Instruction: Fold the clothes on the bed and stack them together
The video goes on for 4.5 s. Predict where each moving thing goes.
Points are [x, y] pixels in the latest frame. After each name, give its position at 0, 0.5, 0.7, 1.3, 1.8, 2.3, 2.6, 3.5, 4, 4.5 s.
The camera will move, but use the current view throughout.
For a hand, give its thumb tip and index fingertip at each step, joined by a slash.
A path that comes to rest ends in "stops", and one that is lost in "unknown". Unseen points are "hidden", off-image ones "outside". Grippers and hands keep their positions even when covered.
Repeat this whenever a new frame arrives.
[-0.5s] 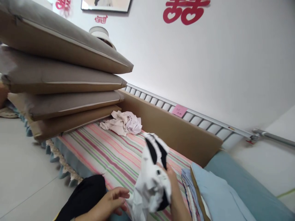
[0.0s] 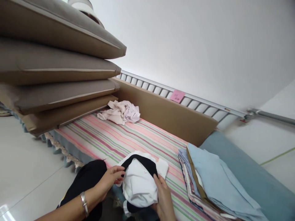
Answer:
white blouse with black collar: [142, 181] [144, 179] [139, 175] [136, 181] [135, 184] [134, 177] [138, 178] [137, 177] [134, 175] [136, 181]
left hand: [126, 171]/[125, 170] [136, 161]/[135, 159] [133, 161]/[132, 149] [129, 156]/[123, 152] [128, 159]/[125, 162] [118, 145]/[120, 145] [124, 159]/[129, 163] [133, 172]/[136, 163] [137, 177]/[139, 171] [127, 169]/[132, 164]
right hand: [154, 174]/[153, 170] [120, 209]/[119, 201] [140, 187]/[140, 179] [142, 182]/[139, 177] [140, 173]/[134, 168] [146, 175]/[142, 174] [156, 167]/[155, 169] [146, 176]/[144, 181] [142, 180]/[144, 168] [147, 185]/[144, 187]

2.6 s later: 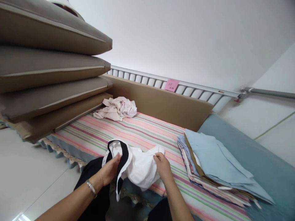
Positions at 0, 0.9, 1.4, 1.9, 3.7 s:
white blouse with black collar: [137, 167] [135, 166] [132, 165] [135, 170] [144, 152]
left hand: [121, 151]/[126, 155] [130, 161]/[133, 154] [134, 165]/[136, 160] [125, 160]/[129, 155] [111, 106]/[107, 108]
right hand: [153, 155]/[153, 157] [143, 164]/[143, 168] [139, 168]/[141, 157] [145, 172]/[144, 174] [189, 113]/[189, 120]

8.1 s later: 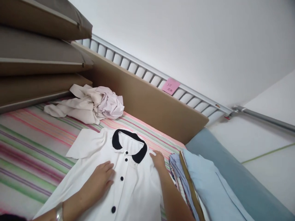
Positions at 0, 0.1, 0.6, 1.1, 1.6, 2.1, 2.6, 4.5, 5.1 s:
white blouse with black collar: [121, 184] [120, 182] [116, 173] [112, 163] [110, 161] [111, 196] [113, 206] outside outside
left hand: [111, 180]/[116, 174] [112, 179]/[116, 173] [114, 178]/[115, 168] [115, 176]/[116, 167] [109, 169]/[110, 163] [77, 148]/[81, 141] [74, 163]/[78, 155] outside outside

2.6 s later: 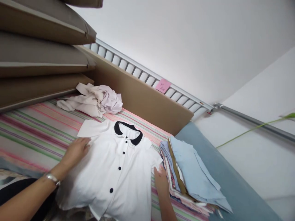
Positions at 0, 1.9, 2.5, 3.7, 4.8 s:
white blouse with black collar: [118, 171] [118, 182] [118, 186] [120, 176] [120, 176]
left hand: [88, 143]/[89, 139] [75, 192]/[80, 183] [73, 207]/[75, 197] [95, 175]/[100, 162] [96, 175]/[100, 163]

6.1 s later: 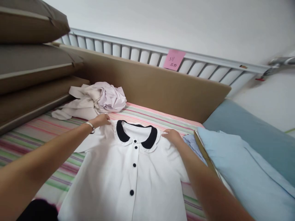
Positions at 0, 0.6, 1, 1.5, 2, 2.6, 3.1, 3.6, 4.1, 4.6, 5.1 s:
white blouse with black collar: [131, 175] hidden [127, 169] [148, 87] [122, 184] [125, 207] [128, 180] [127, 181] [125, 168] [124, 164] [126, 164]
right hand: [163, 135]/[162, 133] [262, 120]/[250, 120] [229, 65]/[224, 69] outside/[261, 112] outside [197, 215]/[190, 202] unknown

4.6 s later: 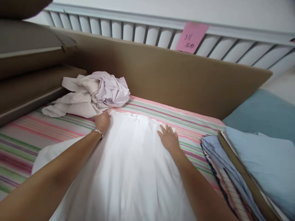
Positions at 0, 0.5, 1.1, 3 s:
white blouse with black collar: [127, 175] [130, 174] [130, 173] outside
left hand: [109, 117]/[108, 117] [127, 119]/[130, 117] [128, 116]/[129, 114] [147, 213]/[146, 181]
right hand: [158, 132]/[160, 126] [151, 126]/[150, 122] [152, 122]/[151, 121] unknown

